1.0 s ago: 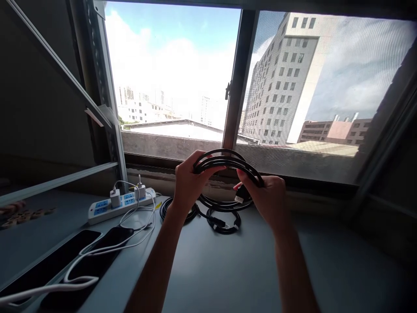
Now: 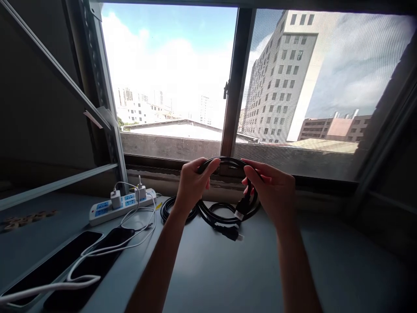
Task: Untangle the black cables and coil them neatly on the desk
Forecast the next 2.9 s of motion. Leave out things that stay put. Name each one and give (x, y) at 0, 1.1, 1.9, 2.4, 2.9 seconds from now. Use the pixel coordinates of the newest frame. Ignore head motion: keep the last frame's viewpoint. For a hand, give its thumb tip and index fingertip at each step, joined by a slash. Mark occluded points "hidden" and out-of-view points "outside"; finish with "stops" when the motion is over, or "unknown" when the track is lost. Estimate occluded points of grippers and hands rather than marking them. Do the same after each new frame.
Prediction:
black HDMI cable: (227, 191) (225, 198) (220, 191) (227, 179) (228, 190)
left hand: (219, 160)/(211, 178) (227, 168)/(215, 182) (216, 164)/(214, 174) (229, 176)/(226, 176) (216, 187)/(214, 184)
right hand: (243, 169)/(241, 161) (237, 175)/(233, 172) (237, 177)/(231, 161) (244, 176)/(238, 173) (241, 192)/(241, 195)

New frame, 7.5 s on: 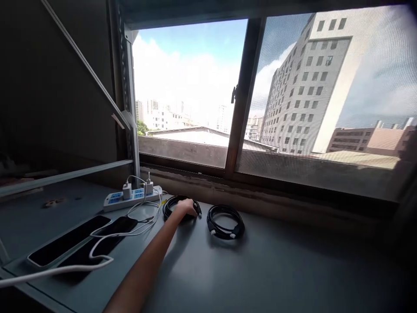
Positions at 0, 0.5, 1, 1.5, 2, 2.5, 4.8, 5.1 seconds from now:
black HDMI cable: (180, 208) (180, 212) (182, 207) (188, 188) (201, 172) (201, 170) (224, 185) (218, 191)
left hand: (198, 210)/(195, 209) (197, 215)/(193, 215) (191, 186)/(186, 193) (185, 151)/(185, 159) (190, 145)/(196, 159) (147, 136)/(156, 158) (161, 145)/(168, 168) (164, 141)/(167, 169)

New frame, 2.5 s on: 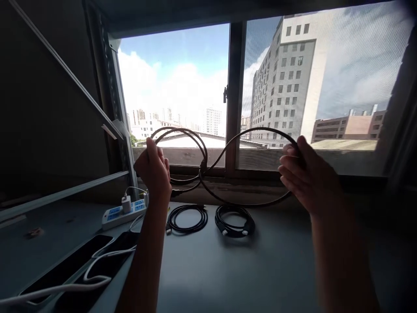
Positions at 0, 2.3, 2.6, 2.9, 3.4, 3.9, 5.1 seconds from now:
black HDMI cable: (212, 165) (234, 179) (233, 184) (232, 186) (236, 185) (243, 189) (250, 193)
left hand: (150, 139)/(161, 160) (163, 148)/(174, 170) (168, 142)/(173, 171) (173, 138)/(178, 175) (199, 141)/(199, 184) (246, 165)/(228, 195) (231, 170)/(234, 147)

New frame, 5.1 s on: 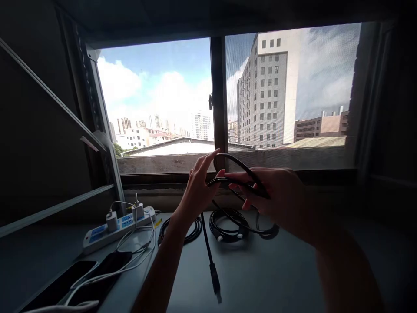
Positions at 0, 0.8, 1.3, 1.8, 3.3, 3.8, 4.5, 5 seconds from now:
black HDMI cable: (240, 196) (243, 187) (245, 194) (256, 208) (236, 169) (228, 161) (229, 182) (226, 188)
left hand: (221, 175)/(222, 152) (216, 164)/(201, 194) (227, 173)/(216, 195) (225, 171)/(217, 198) (222, 183)/(233, 191) (204, 159)/(210, 174) (210, 164)/(215, 173) (214, 169)/(210, 178)
right hand: (241, 191)/(227, 186) (248, 163)/(251, 176) (247, 162)/(252, 177) (252, 189)/(283, 211) (245, 163)/(268, 187) (237, 159)/(256, 178) (230, 166)/(236, 134) (235, 163)/(231, 154)

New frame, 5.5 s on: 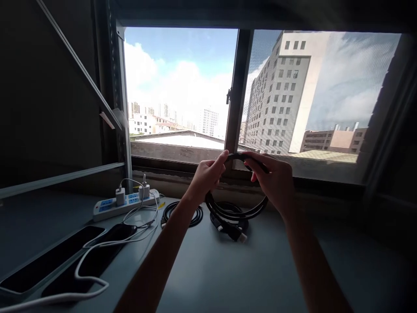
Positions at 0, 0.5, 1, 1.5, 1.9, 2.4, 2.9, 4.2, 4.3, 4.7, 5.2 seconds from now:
black HDMI cable: (237, 186) (219, 190) (224, 194) (232, 200) (232, 197) (233, 184) (229, 195) (224, 199) (225, 198) (237, 182) (237, 174)
left hand: (230, 153)/(221, 175) (224, 153)/(205, 177) (218, 152)/(208, 177) (225, 156)/(216, 180) (232, 158)/(217, 179) (220, 151)/(210, 167) (225, 156)/(217, 167) (239, 166)/(224, 178) (237, 167)/(223, 178) (236, 163)/(224, 174) (228, 174)/(220, 187)
right hand: (245, 161)/(240, 155) (229, 171)/(227, 163) (225, 180)/(235, 197) (223, 194)/(237, 209) (228, 179)/(235, 192) (247, 165)/(242, 144) (239, 174)/(230, 157) (236, 172)/(231, 173) (236, 171)/(232, 173) (251, 162)/(245, 165) (253, 161)/(248, 164)

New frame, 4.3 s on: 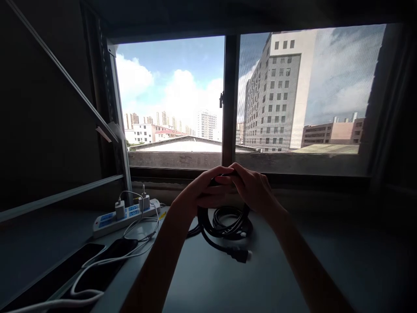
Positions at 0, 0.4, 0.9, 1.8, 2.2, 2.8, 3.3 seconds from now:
black HDMI cable: (223, 205) (236, 187) (235, 178) (240, 192) (234, 199) (236, 220) (236, 221)
left hand: (232, 172)/(218, 184) (232, 168)/(220, 180) (225, 179)/(218, 194) (226, 183)/(225, 187) (223, 194)/(222, 198) (224, 214)/(219, 217) (220, 212)/(216, 217)
right hand: (233, 176)/(229, 177) (248, 165)/(243, 168) (251, 163)/(245, 166) (247, 182)/(251, 192) (241, 188)/(243, 192) (244, 213)/(247, 215) (244, 210)/(247, 211)

